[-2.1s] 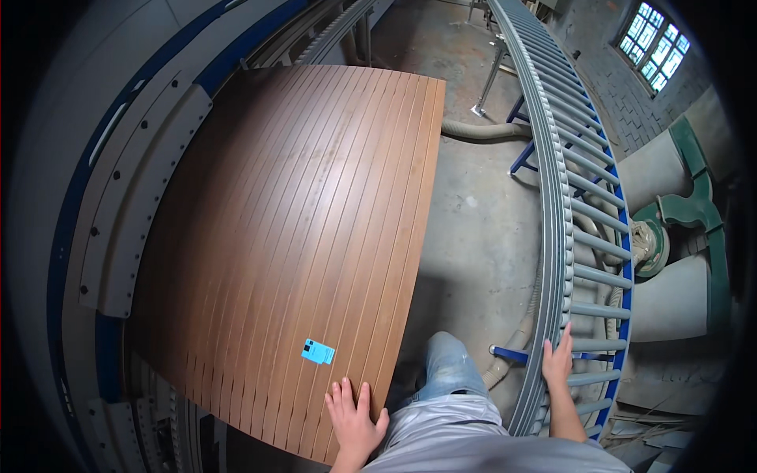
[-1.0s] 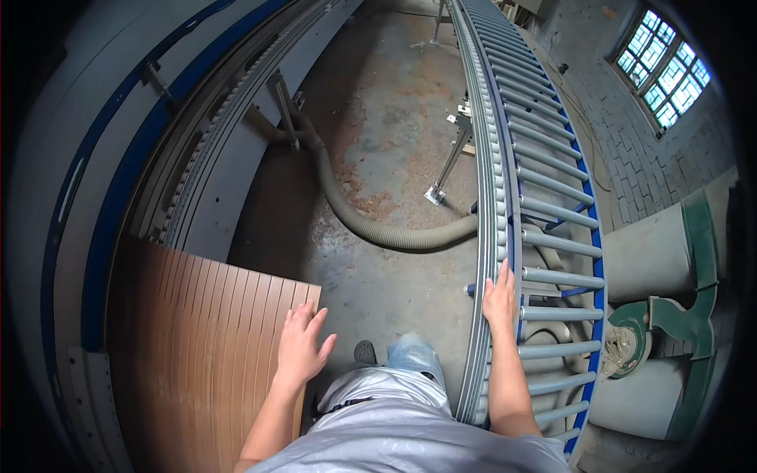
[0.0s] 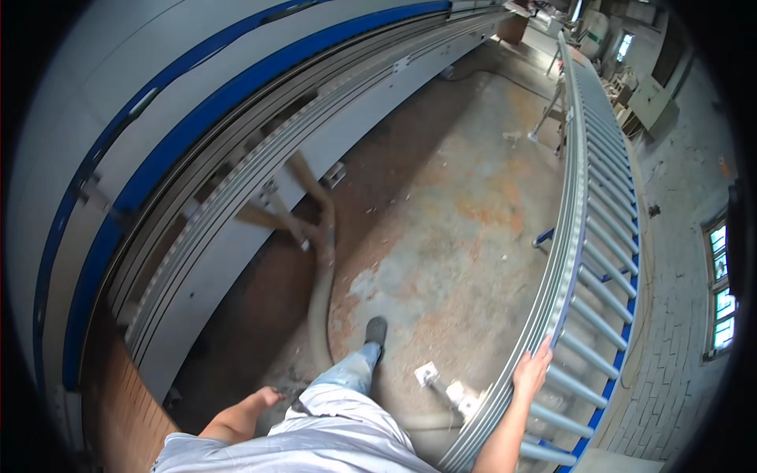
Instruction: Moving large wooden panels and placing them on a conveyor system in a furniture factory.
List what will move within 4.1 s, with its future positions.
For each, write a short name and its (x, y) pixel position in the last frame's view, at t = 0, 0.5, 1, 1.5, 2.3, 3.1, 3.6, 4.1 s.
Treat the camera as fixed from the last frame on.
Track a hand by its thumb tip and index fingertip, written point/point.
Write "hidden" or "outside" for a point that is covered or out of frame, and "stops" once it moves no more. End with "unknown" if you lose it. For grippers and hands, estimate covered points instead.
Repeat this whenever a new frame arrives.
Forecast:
left hand: (285, 391)/(282, 387) (419, 202)/(415, 202) (402, 185)/(401, 189) (458, 115)/(455, 119) (483, 80)/(483, 84) (509, 57)/(506, 59) (505, 55)/(504, 56) (523, 41)/(521, 42)
right hand: (530, 352)/(552, 335) (566, 256)/(581, 241) (574, 164)/(583, 156) (574, 130)/(583, 127) (569, 86)/(575, 83) (565, 65)/(569, 64) (565, 58)/(569, 56) (564, 52)/(567, 50)

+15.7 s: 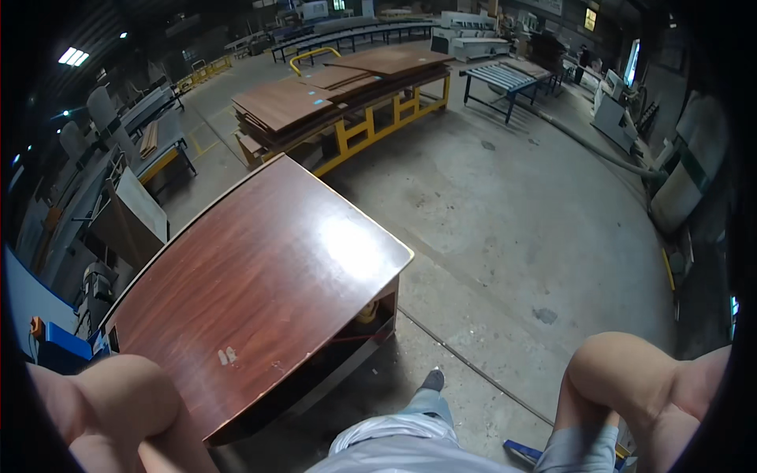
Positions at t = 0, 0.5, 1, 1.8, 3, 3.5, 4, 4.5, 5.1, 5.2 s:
grooved wooden panel with taped label: (393, 59) (393, 59) (393, 59) (393, 59) (393, 59) (393, 59) (393, 59) (393, 59) (378, 70) (378, 69)

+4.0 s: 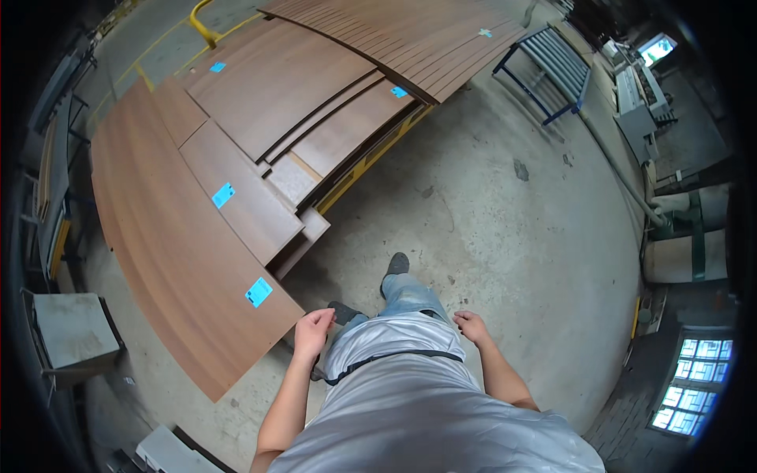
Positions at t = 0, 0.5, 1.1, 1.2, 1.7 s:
grooved wooden panel with taped label: (402, 33) (402, 33) (405, 50) (404, 48) (414, 39)
left hand: (326, 310)/(332, 312) (399, 193)/(397, 196) (428, 112)/(419, 117) (423, 112)/(417, 117) (413, 119)/(409, 126)
right hand: (452, 318)/(453, 314) (481, 299)/(478, 299) (519, 222)/(515, 224) (517, 217)/(513, 220) (510, 134)/(507, 136)

